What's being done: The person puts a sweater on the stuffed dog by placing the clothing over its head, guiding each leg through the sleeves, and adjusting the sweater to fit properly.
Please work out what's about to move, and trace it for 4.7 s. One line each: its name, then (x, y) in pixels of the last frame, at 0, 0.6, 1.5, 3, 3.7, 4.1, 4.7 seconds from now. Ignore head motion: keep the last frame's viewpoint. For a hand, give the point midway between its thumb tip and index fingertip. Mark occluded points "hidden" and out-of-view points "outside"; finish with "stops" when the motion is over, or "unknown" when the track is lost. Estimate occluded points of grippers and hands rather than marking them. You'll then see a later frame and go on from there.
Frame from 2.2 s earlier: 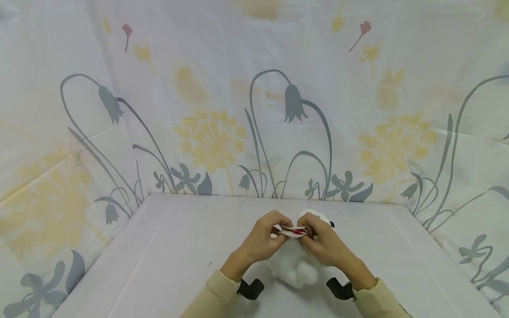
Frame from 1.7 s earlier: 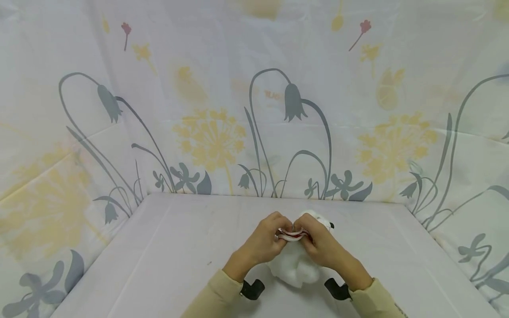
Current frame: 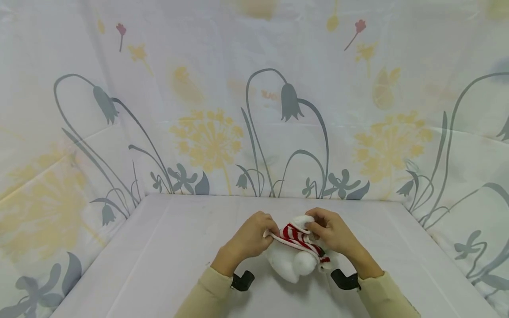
white stuffed dog: (294, 253) (293, 253) (290, 258) (285, 219) (286, 221) (286, 224) (284, 234)
red and white striped sweater: (301, 241) (300, 244) (300, 251) (286, 214) (287, 215) (289, 218) (285, 222)
left hand: (278, 236) (292, 228) (293, 228) (266, 207) (270, 210) (270, 213) (283, 223)
right hand: (305, 224) (300, 222) (294, 226) (308, 211) (305, 210) (298, 219) (295, 222)

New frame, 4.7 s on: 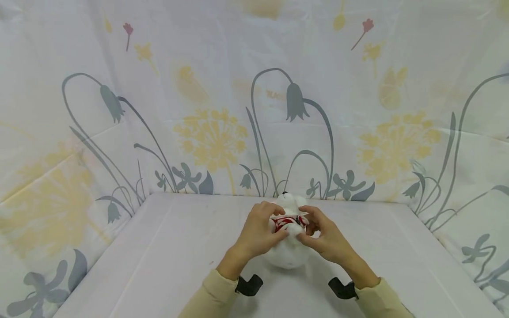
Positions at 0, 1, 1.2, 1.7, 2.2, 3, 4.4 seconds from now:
white stuffed dog: (289, 235) (289, 249) (288, 252) (288, 258) (290, 257) (292, 255) (297, 247)
red and white striped sweater: (289, 223) (290, 226) (288, 228) (287, 236) (288, 234) (294, 235) (296, 234)
left hand: (288, 224) (292, 226) (294, 225) (296, 238) (296, 241) (292, 239) (294, 232)
right hand: (300, 222) (295, 227) (296, 226) (295, 234) (297, 233) (300, 236) (303, 228)

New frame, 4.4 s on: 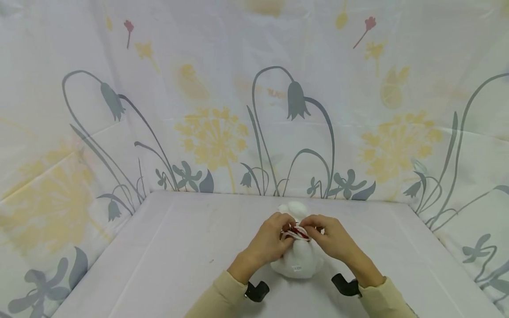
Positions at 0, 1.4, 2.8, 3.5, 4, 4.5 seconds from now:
white stuffed dog: (297, 246) (301, 249) (302, 240) (294, 246) (288, 228) (290, 225)
red and white striped sweater: (297, 233) (299, 235) (298, 230) (297, 231) (288, 223) (286, 217)
left hand: (295, 231) (296, 234) (298, 234) (292, 226) (275, 215) (271, 212)
right hand: (304, 227) (305, 232) (315, 215) (300, 222) (300, 232) (305, 224)

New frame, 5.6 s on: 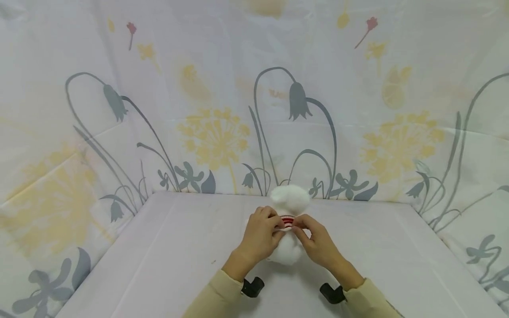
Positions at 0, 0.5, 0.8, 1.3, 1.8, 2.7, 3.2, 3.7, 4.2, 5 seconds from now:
white stuffed dog: (288, 226) (275, 222) (270, 221) (266, 220) (266, 227) (265, 221) (264, 218) (265, 222) (272, 223) (276, 224)
red and white striped sweater: (287, 223) (275, 220) (271, 220) (267, 223) (266, 233) (265, 227) (264, 223) (266, 228) (275, 229) (283, 234)
left hand: (285, 229) (273, 228) (271, 236) (264, 232) (264, 248) (253, 246) (262, 242) (257, 221) (260, 201) (270, 201)
right hand: (293, 227) (286, 225) (280, 226) (274, 237) (278, 246) (284, 240) (269, 249) (280, 249) (298, 240) (286, 220)

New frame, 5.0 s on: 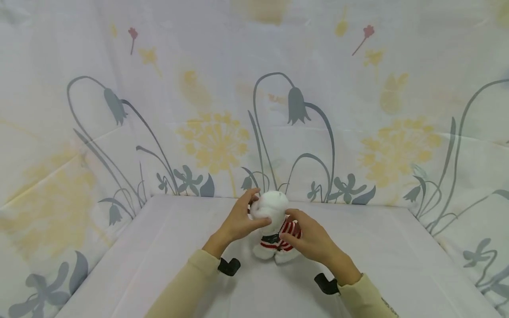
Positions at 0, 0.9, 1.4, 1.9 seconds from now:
white stuffed dog: (274, 227) (290, 223) (291, 224) (295, 219)
red and white striped sweater: (282, 237) (296, 238) (297, 240) (301, 231)
left hand: (268, 204) (279, 217) (281, 209) (288, 208)
right hand: (285, 223) (301, 208) (300, 212) (308, 207)

